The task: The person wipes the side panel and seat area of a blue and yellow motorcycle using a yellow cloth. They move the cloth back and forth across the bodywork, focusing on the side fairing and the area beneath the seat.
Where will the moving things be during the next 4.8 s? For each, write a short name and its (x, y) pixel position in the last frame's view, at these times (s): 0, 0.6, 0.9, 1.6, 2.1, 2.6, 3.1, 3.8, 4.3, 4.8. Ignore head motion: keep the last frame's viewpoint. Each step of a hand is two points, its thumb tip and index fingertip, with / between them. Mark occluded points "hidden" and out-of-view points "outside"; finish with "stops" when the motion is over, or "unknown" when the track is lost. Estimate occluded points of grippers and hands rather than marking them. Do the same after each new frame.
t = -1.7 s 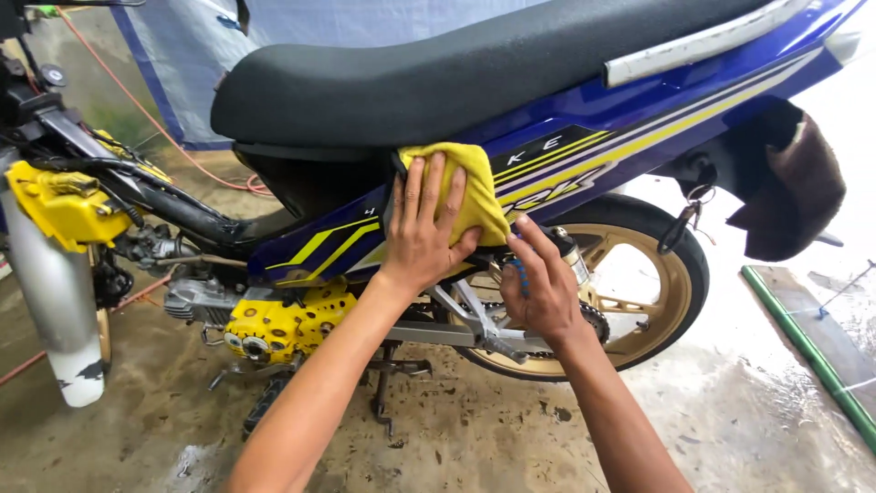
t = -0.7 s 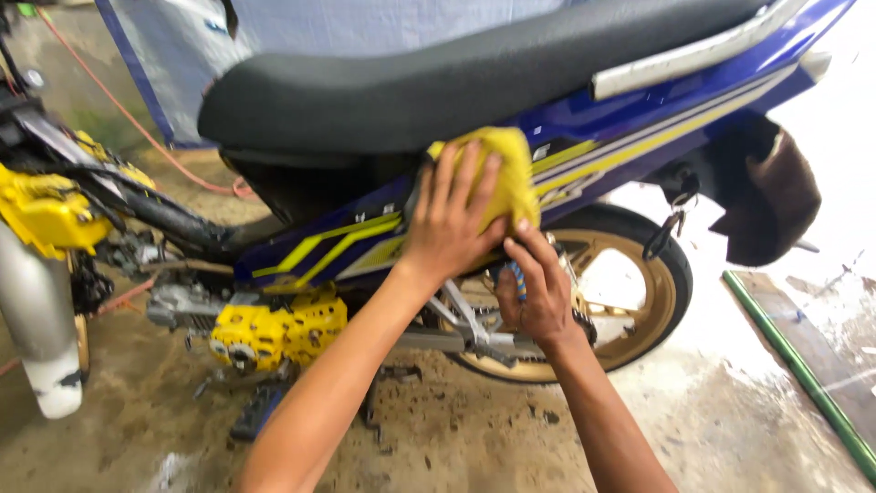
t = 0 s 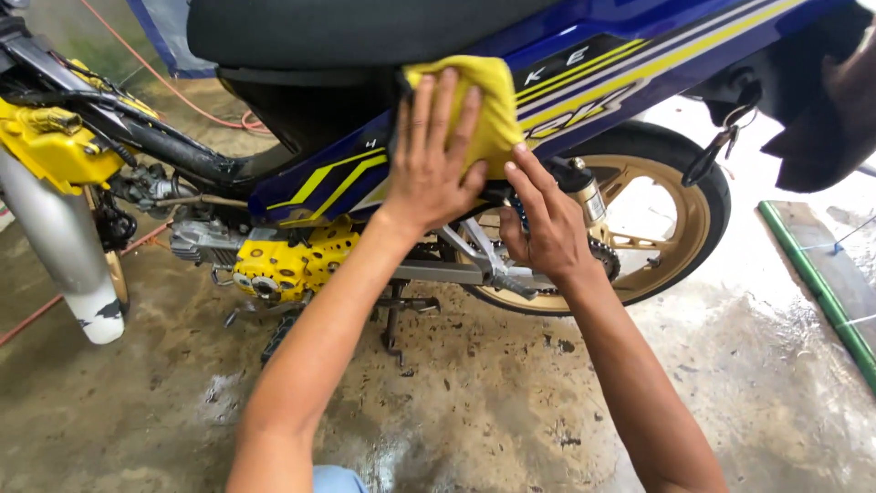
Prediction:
yellow cloth: (458, 116) (436, 128) (484, 108) (490, 125) (473, 117) (555, 104) (510, 108) (454, 113) (471, 95) (538, 87)
left hand: (493, 154)/(476, 94) (471, 156)/(450, 103) (520, 139)/(510, 75) (518, 133)/(508, 77) (508, 145)/(491, 83) (567, 98)/(576, 47) unknown
right hand: (509, 204)/(512, 165) (508, 204)/(506, 168) (522, 198)/(520, 166) (518, 196)/(516, 165) (516, 196)/(516, 166) (542, 183)/(545, 148) (603, 174)/(619, 137) (505, 189)/(501, 158) (432, 174)/(434, 103) (496, 97)/(515, 61)

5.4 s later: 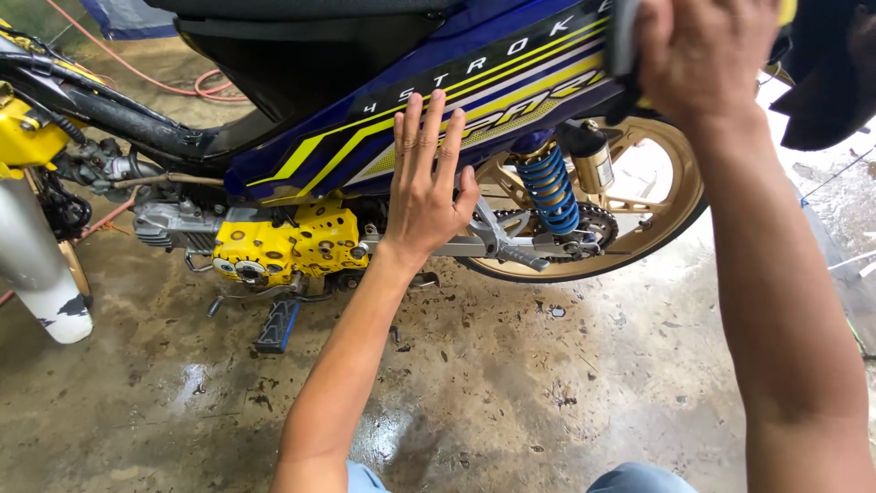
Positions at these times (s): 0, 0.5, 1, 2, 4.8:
yellow cloth: (691, 38) (508, 60) (729, 30) (469, 73) hidden
left hand: (469, 165)/(463, 111) (466, 158)/(447, 113) (466, 160)/(456, 108) (433, 163)/(411, 105) (626, 73)/outside
right hand: (631, 4)/outside (448, 91)/(450, 26) outside (415, 136)/(403, 67) unknown

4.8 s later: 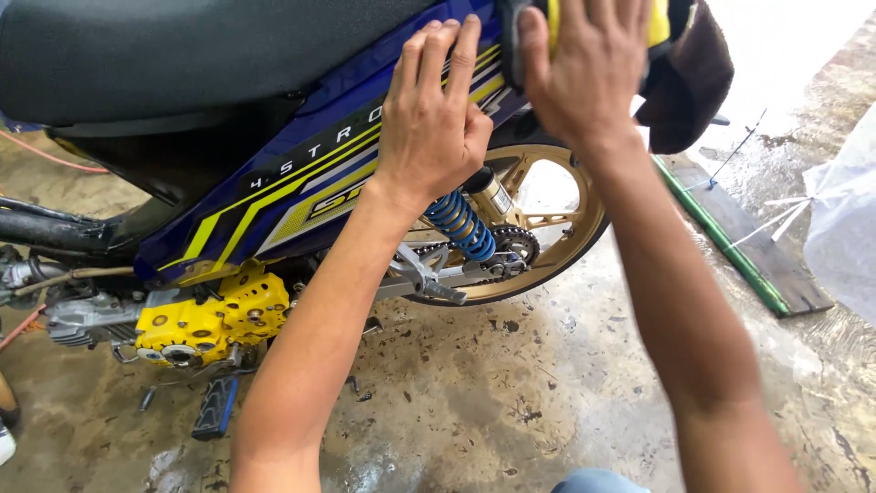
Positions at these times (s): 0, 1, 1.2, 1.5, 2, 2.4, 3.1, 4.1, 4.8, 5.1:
yellow cloth: hidden (630, 39) (614, 34) (557, 37) (514, 50) (424, 85) (463, 57) (509, 57) (492, 67) (486, 70)
left hand: (470, 104)/(475, 18) (465, 110)/(486, 18) (470, 109)/(483, 16) (459, 112)/(484, 23) (462, 116)/(450, 42) (386, 134)/(350, 75) (420, 145)/(383, 79) (467, 139)/(441, 69) (464, 144)/(436, 78) (467, 145)/(430, 78)

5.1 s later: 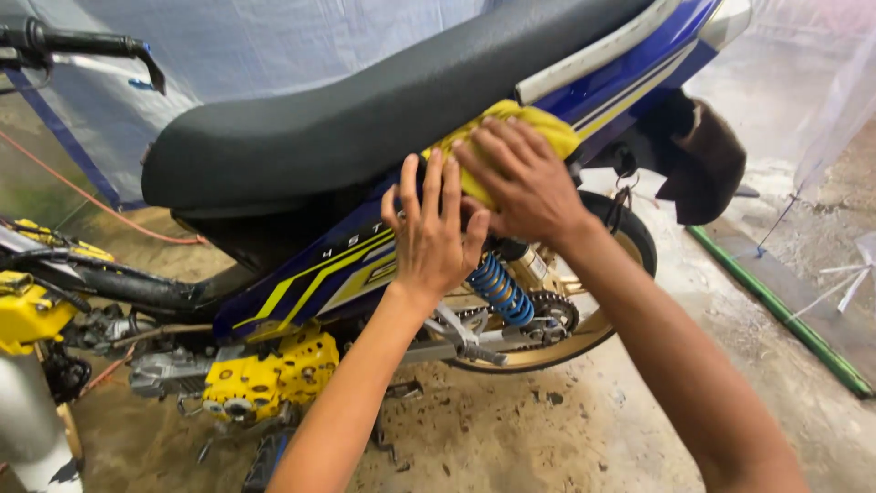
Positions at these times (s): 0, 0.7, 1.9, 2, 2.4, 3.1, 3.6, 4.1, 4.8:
yellow cloth: (504, 151) (443, 165) (463, 157) (465, 158) (416, 174) (450, 164) (393, 192) (444, 157) (436, 159)
left hand: (487, 210)/(457, 156) (425, 223)/(387, 177) (456, 204)/(411, 160) (448, 210)/(409, 164) (411, 227)/(372, 186) (442, 218)/(401, 166) (400, 234)/(350, 196) (458, 201)/(415, 155) (454, 207)/(407, 158)
right hand: (461, 192)/(456, 141) (409, 217)/(394, 156) (435, 200)/(421, 144) (425, 208)/(420, 145) (400, 226)/(377, 171) (418, 216)/(410, 155) (392, 248)/(369, 188) (429, 200)/(416, 145) (427, 211)/(407, 152)

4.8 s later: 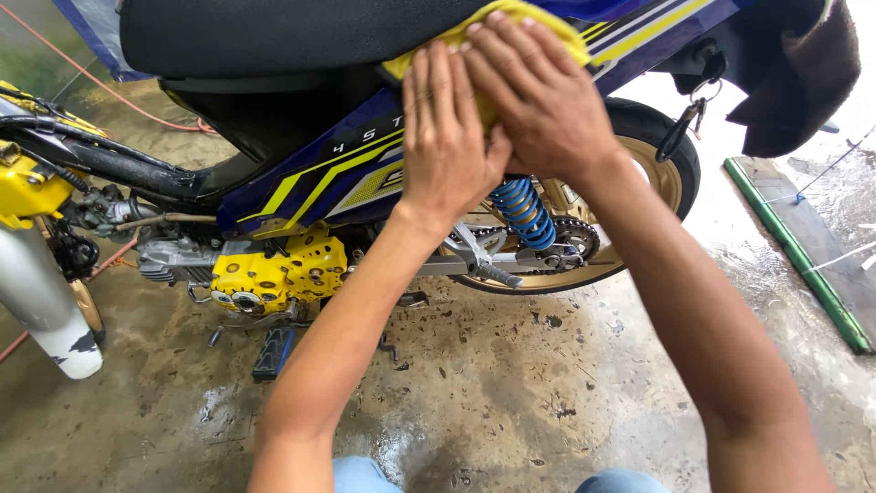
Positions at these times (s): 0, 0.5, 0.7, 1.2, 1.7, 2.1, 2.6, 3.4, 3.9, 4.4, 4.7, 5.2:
yellow cloth: (490, 58) (550, 55) (515, 64) (418, 103) (430, 97) (354, 125) (416, 94) (264, 196) (322, 179) (354, 150) (310, 182) (357, 153)
left hand: (501, 119)/(457, 54) (573, 108)/(549, 26) (544, 124)/(507, 49) (445, 148)/(407, 101) (493, 130)/(474, 84) (436, 162)/(363, 113) (465, 129)/(428, 83) (310, 207)/(251, 180) (384, 207)/(318, 170) (416, 191)/(360, 147) (365, 203)/(320, 175) (421, 183)/(367, 149)
right hand: (474, 121)/(460, 44) (533, 97)/(561, 25) (508, 117)/(520, 47) (438, 183)/(429, 116) (478, 159)/(481, 109) (423, 189)/(396, 130) (435, 165)/(401, 111) (346, 238)/(301, 212) (411, 203)/(390, 182) (408, 210)/(394, 177) (406, 209)/(387, 173) (413, 202)/(396, 154)

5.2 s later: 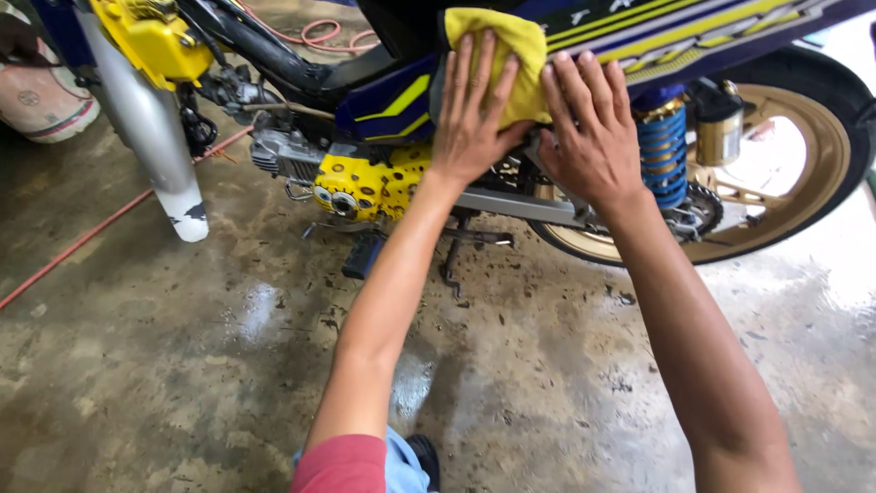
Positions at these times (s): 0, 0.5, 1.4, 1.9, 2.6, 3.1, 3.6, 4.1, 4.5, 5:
yellow cloth: (493, 68) (502, 60) (595, 55) (473, 82) (500, 64) (410, 97) (426, 92) (413, 92) (463, 73) (530, 55)
left hand: (543, 117)/(510, 62) (550, 106)/(524, 51) (644, 106)/(635, 39) (515, 127)/(493, 78) (538, 103)/(531, 62) (441, 127)/(426, 85) (460, 126)/(446, 77) (449, 125)/(438, 83) (513, 111)/(486, 54) (556, 76)/(553, 32)
right hand: (540, 128)/(545, 68) (561, 127)/(568, 64) (623, 93)/(677, 39) (590, 109)/(612, 55) (597, 112)/(605, 62) (592, 115)/(599, 64) (544, 122)/(543, 63) (546, 106)/(536, 66) (543, 115)/(538, 70) (556, 121)/(550, 86)

